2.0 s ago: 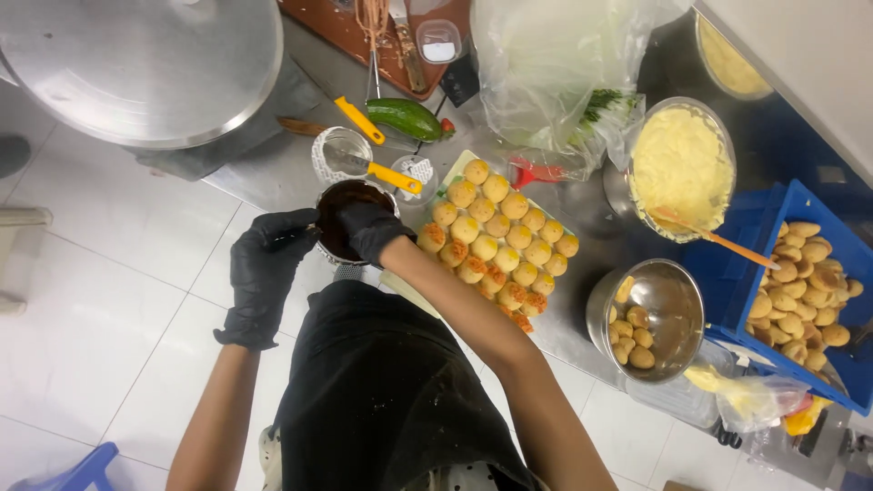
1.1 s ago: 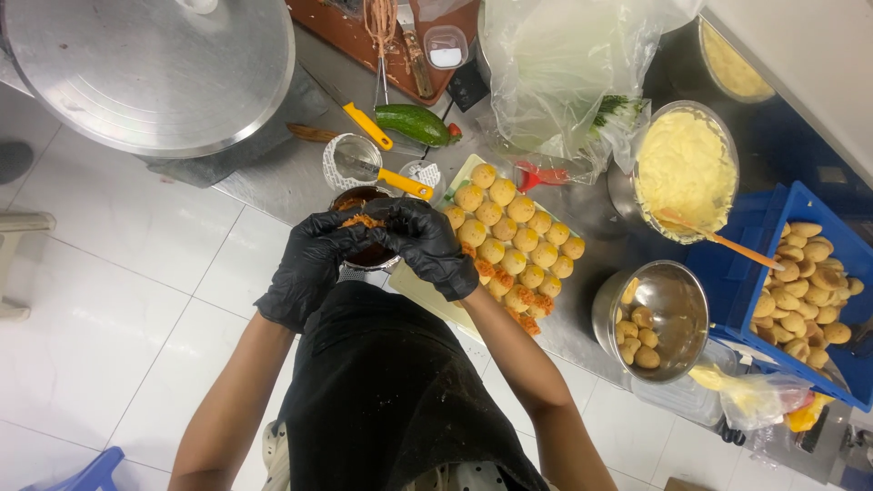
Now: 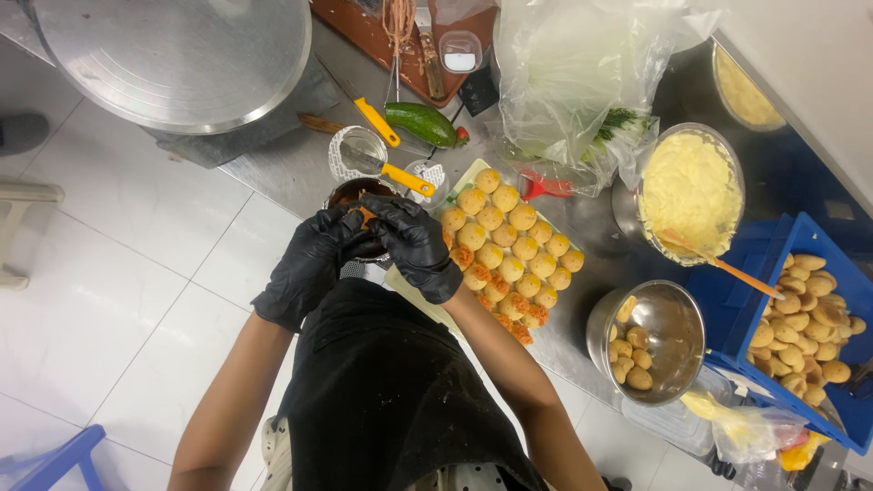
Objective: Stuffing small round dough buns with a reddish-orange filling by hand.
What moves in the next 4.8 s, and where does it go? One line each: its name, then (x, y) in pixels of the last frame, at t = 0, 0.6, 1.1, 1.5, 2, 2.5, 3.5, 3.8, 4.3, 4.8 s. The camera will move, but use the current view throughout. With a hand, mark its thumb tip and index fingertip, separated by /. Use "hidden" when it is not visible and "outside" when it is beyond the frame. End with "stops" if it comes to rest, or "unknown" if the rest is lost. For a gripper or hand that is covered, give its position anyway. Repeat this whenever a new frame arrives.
clump of reddish-orange filling: (366, 215) (362, 230) (401, 246) (420, 236) (440, 227) (456, 219) stops
left hand: (358, 214)/(373, 206) (364, 239)/(374, 220) (380, 256)/(383, 251) (368, 244)/(365, 216) (368, 242)/(360, 223) (368, 242)/(362, 226) (361, 235)/(366, 206) (357, 236)/(368, 210) (329, 231)/(330, 209) (361, 230)/(366, 206)
right hand: (382, 234)/(369, 202) (380, 242)/(365, 215) (424, 257)/(426, 235) (460, 220)/(463, 200) (467, 218)/(467, 208) (466, 221)/(460, 210) (486, 209)/(486, 194) (432, 226)/(427, 206) (351, 230)/(348, 219) (383, 221)/(371, 200)

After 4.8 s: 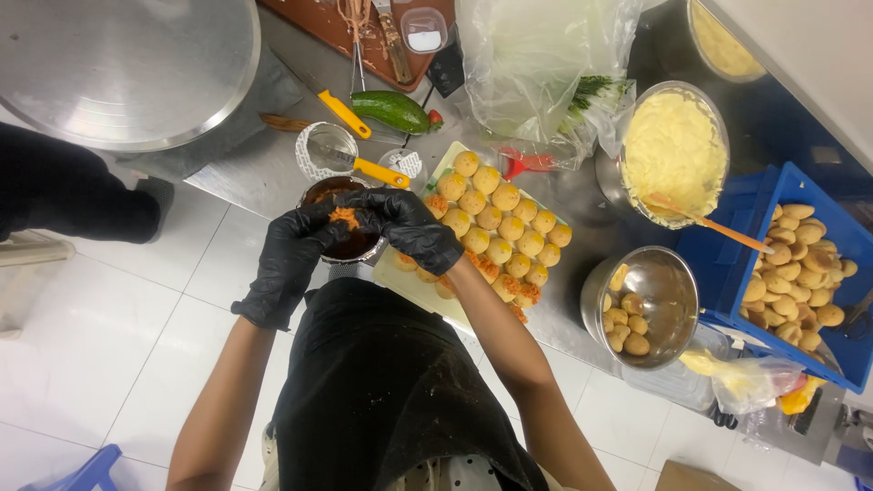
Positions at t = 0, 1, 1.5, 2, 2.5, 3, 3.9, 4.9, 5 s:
clump of reddish-orange filling: (345, 217) (332, 211) (380, 236) (430, 223) (464, 214) (460, 213) hidden hidden hidden
left hand: (337, 234)/(340, 209) (316, 215)/(321, 204) (371, 242)/(380, 226) (449, 242)/(457, 231) (415, 255)/(422, 237) (420, 278)/(425, 259) (457, 229)/(470, 217) (456, 215)/(465, 209) (460, 214)/(470, 207)
right hand: (358, 223)/(343, 202) (355, 232)/(351, 186) (388, 260)/(381, 221) (470, 237)/(475, 217) (467, 221)/(466, 204) (451, 222)/(463, 203) (473, 229)/(473, 214) (475, 228)/(474, 209) (471, 229)/(468, 214)

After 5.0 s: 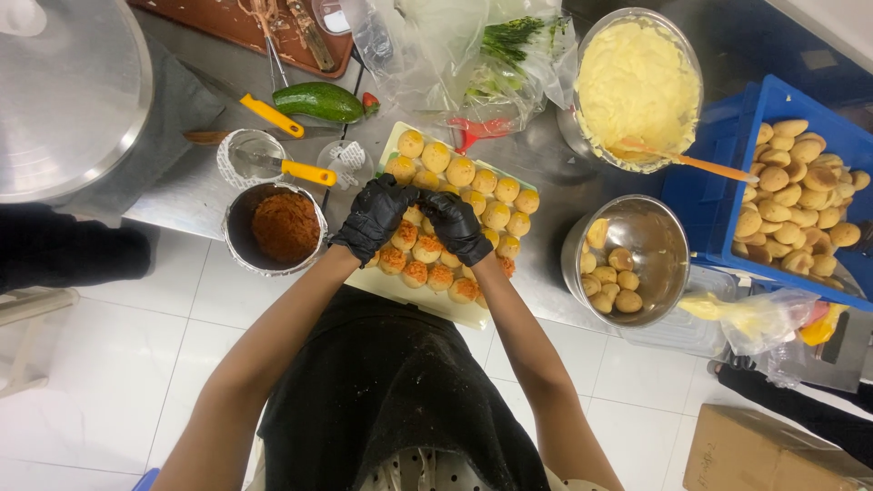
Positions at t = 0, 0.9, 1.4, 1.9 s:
left hand: (407, 199)/(417, 190) (327, 227)/(322, 220) (299, 221)/(300, 198) (286, 213)/(288, 199)
right hand: (427, 211)/(421, 196) (438, 207)/(430, 190) (523, 222)/(524, 200) (514, 232)/(527, 207)

